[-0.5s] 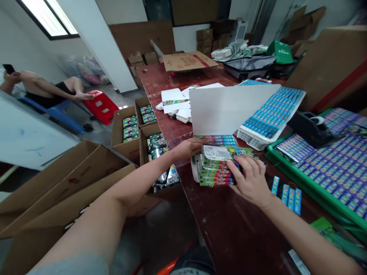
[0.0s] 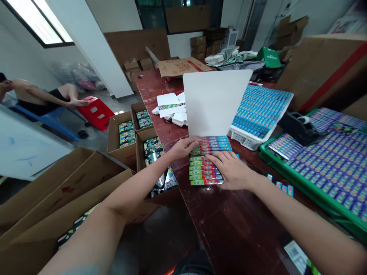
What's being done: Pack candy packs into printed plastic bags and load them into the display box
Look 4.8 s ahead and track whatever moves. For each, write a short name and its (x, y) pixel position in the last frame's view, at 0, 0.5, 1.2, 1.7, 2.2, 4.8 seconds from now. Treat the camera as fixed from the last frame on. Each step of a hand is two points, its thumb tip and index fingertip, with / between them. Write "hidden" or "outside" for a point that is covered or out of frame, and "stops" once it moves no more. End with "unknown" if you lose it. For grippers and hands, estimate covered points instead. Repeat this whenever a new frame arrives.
green printed display box: (210, 147) (208, 145) (210, 162) (208, 153) (207, 150) (209, 165)
bunch of colorful candy packs: (209, 170) (211, 161) hidden hidden hidden hidden
left hand: (199, 146)/(204, 143) (209, 179)/(207, 156) (204, 194)/(210, 165) (202, 181)/(212, 168) (218, 188)/(218, 165) (325, 119)/(319, 115)
right hand: (217, 181)/(206, 156) (212, 175)/(214, 153) (240, 193)/(237, 167) (239, 179)/(228, 170) (239, 179)/(230, 166) (321, 123)/(323, 124)

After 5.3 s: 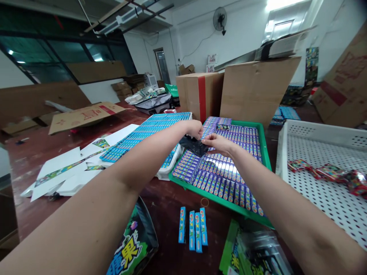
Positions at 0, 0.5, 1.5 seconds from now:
left hand: (198, 140)/(200, 139) (198, 133)/(197, 136) (176, 167)/(184, 142)
right hand: (200, 141)/(205, 141) (201, 140)/(204, 142) (183, 175)/(184, 170)

